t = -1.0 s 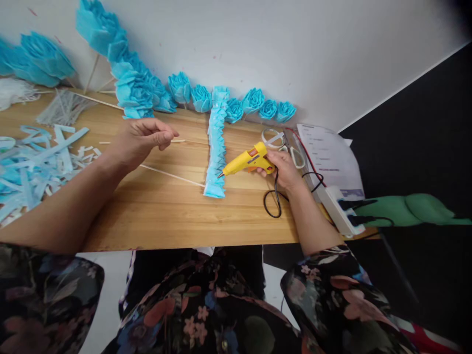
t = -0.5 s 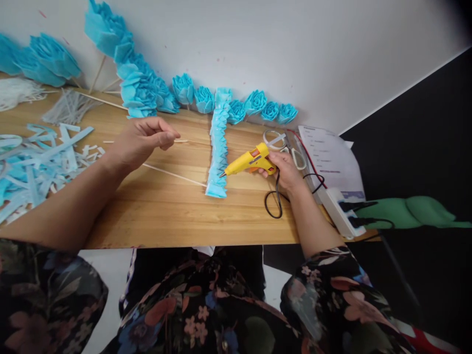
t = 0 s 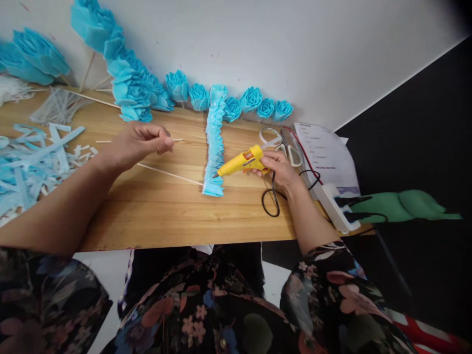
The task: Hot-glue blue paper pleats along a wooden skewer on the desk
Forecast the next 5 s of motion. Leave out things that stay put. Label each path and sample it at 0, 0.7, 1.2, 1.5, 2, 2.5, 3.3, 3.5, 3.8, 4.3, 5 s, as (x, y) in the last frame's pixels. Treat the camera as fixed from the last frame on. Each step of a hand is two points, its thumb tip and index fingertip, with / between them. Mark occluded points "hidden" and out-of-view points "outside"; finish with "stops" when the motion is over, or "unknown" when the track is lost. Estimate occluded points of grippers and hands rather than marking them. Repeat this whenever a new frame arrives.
yellow hot glue gun: (246, 161) (247, 166) (240, 168) (251, 161) (241, 169) stops
wooden skewer: (173, 175) (182, 183) stops
left hand: (181, 139)/(162, 150) (180, 181)/(177, 185) (181, 182)/(176, 186) (182, 180)/(176, 185) (182, 179)/(178, 186) (183, 179)/(178, 187) (183, 179)/(178, 187) (184, 179)/(177, 187) (183, 179)/(178, 187) (185, 178)/(177, 182) (183, 184)/(177, 183)
right hand: (255, 160)/(255, 168) (256, 164)/(256, 168) (249, 166)/(247, 168) (260, 153)/(258, 164) (249, 163)/(250, 168) (247, 165)/(246, 171) (248, 167)/(245, 171) (252, 164)/(250, 171) (249, 165)/(251, 172) stops

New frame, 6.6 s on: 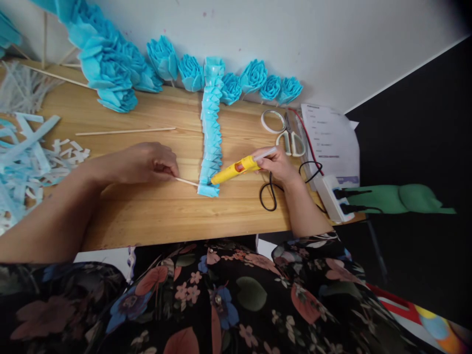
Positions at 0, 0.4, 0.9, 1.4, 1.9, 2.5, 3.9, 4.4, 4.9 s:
right hand: (247, 162)/(249, 165) (257, 154)/(255, 161) (247, 158)/(248, 171) (251, 153)/(252, 163) (250, 154)/(250, 165) (246, 156)/(249, 165) (246, 156)/(248, 165) (251, 152)/(252, 164) (245, 156)/(248, 166)

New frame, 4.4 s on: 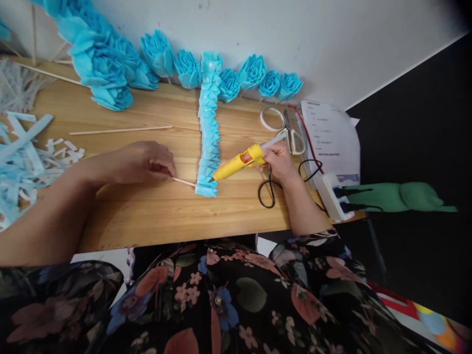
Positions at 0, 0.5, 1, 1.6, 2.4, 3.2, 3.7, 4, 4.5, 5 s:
yellow hot glue gun: (243, 159) (235, 163) (234, 161) (228, 162) (230, 159) (267, 132) (247, 148) stops
right hand: (249, 151)/(250, 162) (243, 155)/(247, 165) (245, 153)/(247, 163) (238, 156)/(242, 165) (243, 161)/(243, 165) (259, 155)/(252, 150) (241, 168)/(244, 162) (240, 165)/(242, 161) (245, 167)/(241, 159) (244, 167)/(242, 161)

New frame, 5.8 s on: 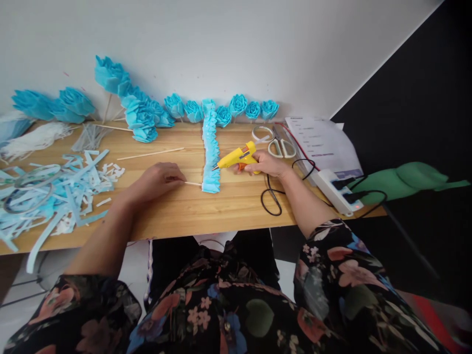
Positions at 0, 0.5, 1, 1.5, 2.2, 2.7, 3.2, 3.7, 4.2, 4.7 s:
yellow hot glue gun: (240, 155) (236, 157) (231, 166) (229, 164) (236, 167) (232, 171) (235, 168) stops
right hand: (239, 171)/(238, 169) (237, 172)/(232, 167) (233, 180)/(229, 175) (232, 180)/(226, 173) (238, 181)/(228, 174) (232, 183)/(232, 181) (236, 182)/(228, 178) (235, 181)/(227, 177) (235, 181)/(230, 178) (236, 179)/(232, 177)

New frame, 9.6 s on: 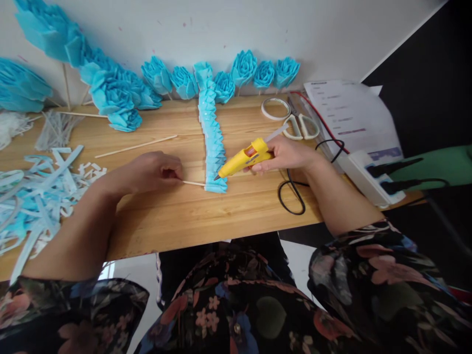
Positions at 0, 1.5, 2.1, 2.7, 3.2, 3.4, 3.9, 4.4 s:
right hand: (246, 173)/(237, 168) (245, 176)/(233, 168) (244, 175)/(240, 171) (242, 177)/(237, 171) (246, 171)/(242, 169) (244, 175)/(243, 171) (244, 174)/(244, 172) (244, 175)/(246, 173)

